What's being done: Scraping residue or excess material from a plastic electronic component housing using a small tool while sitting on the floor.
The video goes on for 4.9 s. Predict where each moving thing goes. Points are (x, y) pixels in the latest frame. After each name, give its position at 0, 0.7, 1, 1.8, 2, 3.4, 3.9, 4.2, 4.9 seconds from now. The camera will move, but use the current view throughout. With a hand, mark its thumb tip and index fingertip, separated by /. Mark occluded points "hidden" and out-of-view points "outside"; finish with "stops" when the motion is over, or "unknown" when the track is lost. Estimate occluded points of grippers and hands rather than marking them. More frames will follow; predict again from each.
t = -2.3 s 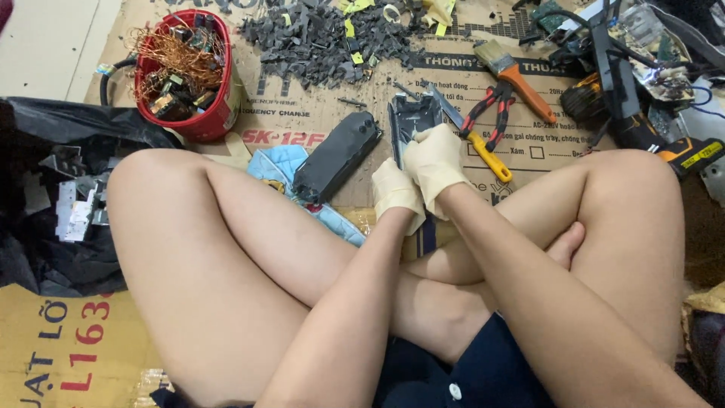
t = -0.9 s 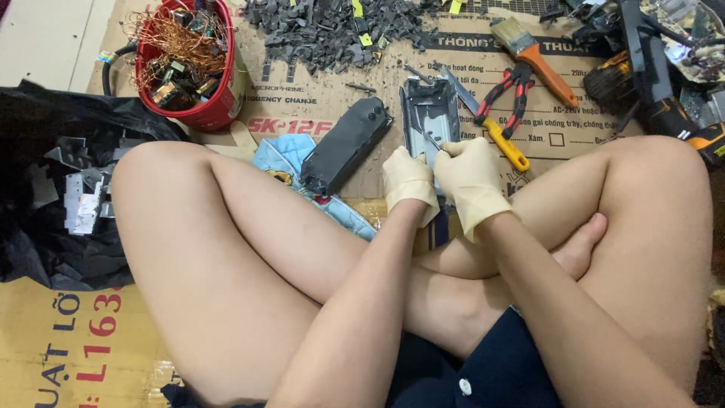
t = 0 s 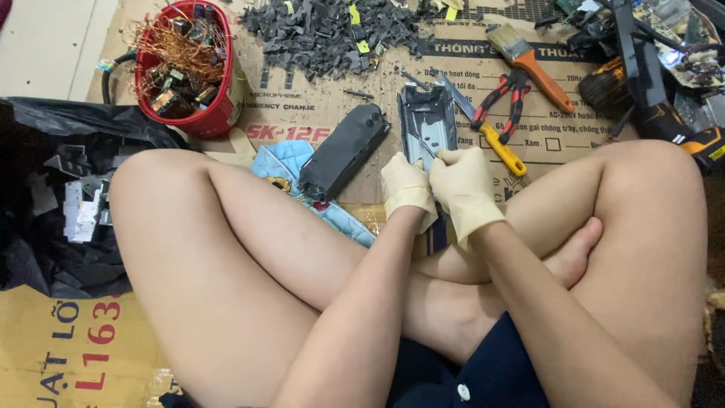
open grey component housing: (429, 136) (428, 138) (429, 139) (426, 135) (425, 135) (413, 141) (408, 138) stops
wooden-handled screwdriver: (429, 150) (429, 147) (432, 138) (434, 128) (432, 135) (586, 130) stops
right hand: (438, 164)/(432, 155) (436, 158)/(435, 150) (439, 143)/(437, 135) (438, 137)/(434, 131) (432, 141)/(430, 135) (408, 116)/(424, 105) (423, 111)/(421, 117) stops

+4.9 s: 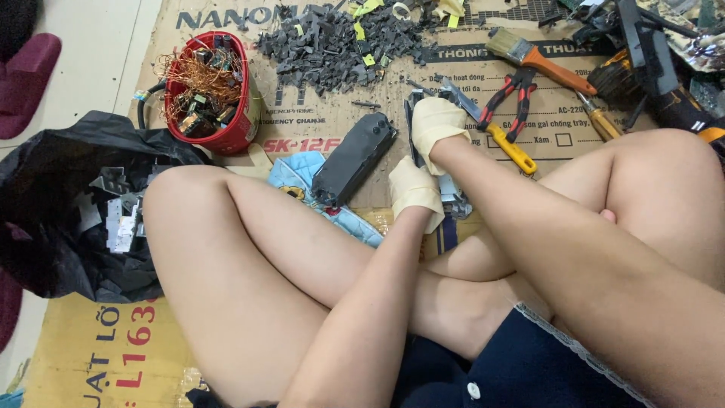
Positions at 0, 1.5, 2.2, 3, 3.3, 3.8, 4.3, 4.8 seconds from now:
open grey component housing: (417, 138) (429, 136) (440, 143) (435, 143) (433, 145) (433, 145) (432, 141) (415, 74)
yellow-handled knife: (491, 127) (491, 127) (491, 120) (491, 126) (482, 120) (465, 130) (464, 117) (530, 89)
left hand: (423, 164)/(420, 168) (429, 158)/(424, 160) (429, 158)/(417, 161) (427, 158)/(414, 162) (429, 161)/(412, 162) (427, 160)/(409, 160) (422, 158)/(416, 158) (416, 110)/(422, 111)
right hand: (428, 108)/(428, 115) (438, 140)/(425, 123) (504, 136)/(511, 135) (473, 134)/(477, 140) (473, 150)/(472, 155) (463, 151)/(461, 167) (465, 140)/(494, 100) (513, 118)/(508, 108)

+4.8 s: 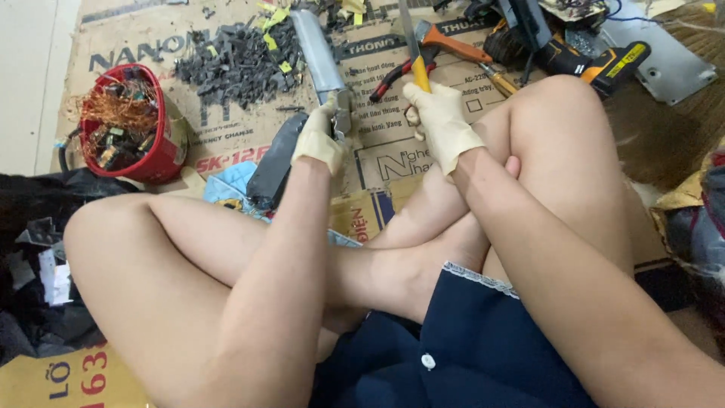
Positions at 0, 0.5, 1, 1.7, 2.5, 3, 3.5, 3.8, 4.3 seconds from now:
open grey component housing: (322, 68) (355, 127) (363, 136) (358, 127) stops
yellow-handled knife: (417, 61) (402, 60) (396, 114) (356, 145) (347, 131) (340, 126) (343, 128) stops
left hand: (330, 100)/(337, 100) (344, 142)/(339, 150) (356, 153)/(345, 158) (353, 150)/(346, 155) (354, 153)/(347, 159) stops
right hand: (409, 89)/(405, 83) (407, 78)/(401, 80) (408, 119)/(397, 111) (371, 169)/(371, 168) (359, 144)/(362, 151) (356, 129)/(357, 141) (363, 138)/(364, 146) (357, 149)/(366, 150) (366, 142)/(366, 150)

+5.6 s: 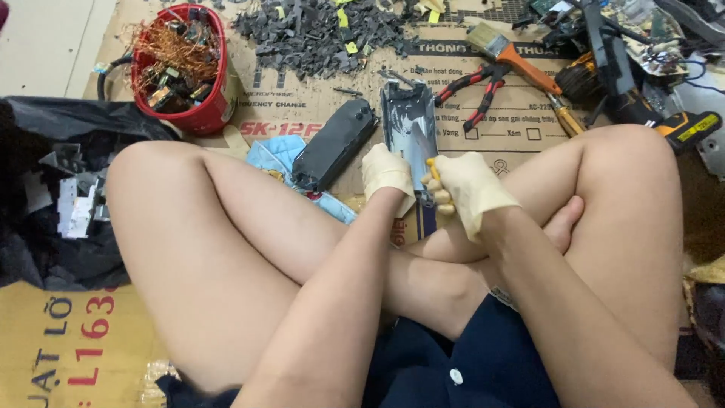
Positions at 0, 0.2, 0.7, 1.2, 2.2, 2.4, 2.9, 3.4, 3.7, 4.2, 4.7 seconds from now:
yellow-handled knife: (428, 160) (428, 156) (442, 151) (446, 151) (421, 158) (464, 115) (445, 96) stops
wooden-handled screwdriver: (568, 121) (568, 121) (568, 121) (568, 121) (568, 121) (568, 121) (516, 126) (465, 131) (434, 134) (415, 121) (400, 113)
right hand: (439, 159)/(428, 176) (435, 155)/(426, 174) (442, 149)/(433, 160) (446, 144)/(440, 156) (419, 145)/(426, 150) (464, 121)/(461, 137) (543, 113)/(554, 113) (511, 106)/(510, 100) (439, 149)/(436, 139) (416, 124)/(411, 120) (404, 119)/(401, 113)

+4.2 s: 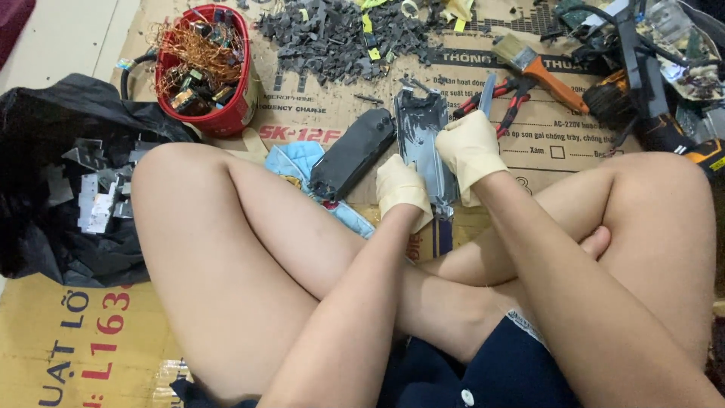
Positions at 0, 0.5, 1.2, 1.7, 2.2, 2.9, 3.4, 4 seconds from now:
wooden-handled screwdriver: (442, 129) (427, 120) (440, 131) (438, 124) (431, 123) (441, 132) stops
right hand: (442, 133)/(437, 128) (430, 126)/(426, 119) (456, 132)/(455, 144) (444, 126)/(443, 120) (440, 131)/(438, 124) (447, 135)/(449, 134) (448, 124)/(451, 131) (456, 130)/(457, 137)

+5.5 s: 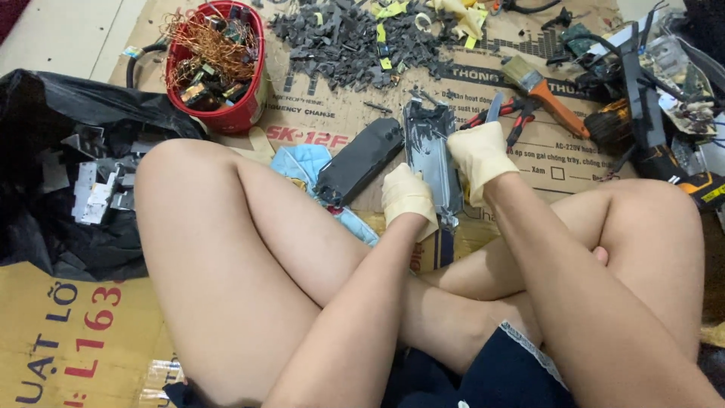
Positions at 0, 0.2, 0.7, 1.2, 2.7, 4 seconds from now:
right hand: (462, 142)/(462, 153) (456, 144)/(452, 157) (465, 146)/(468, 154) (455, 144)/(463, 149) (443, 151)/(446, 145) (446, 149)/(445, 143)

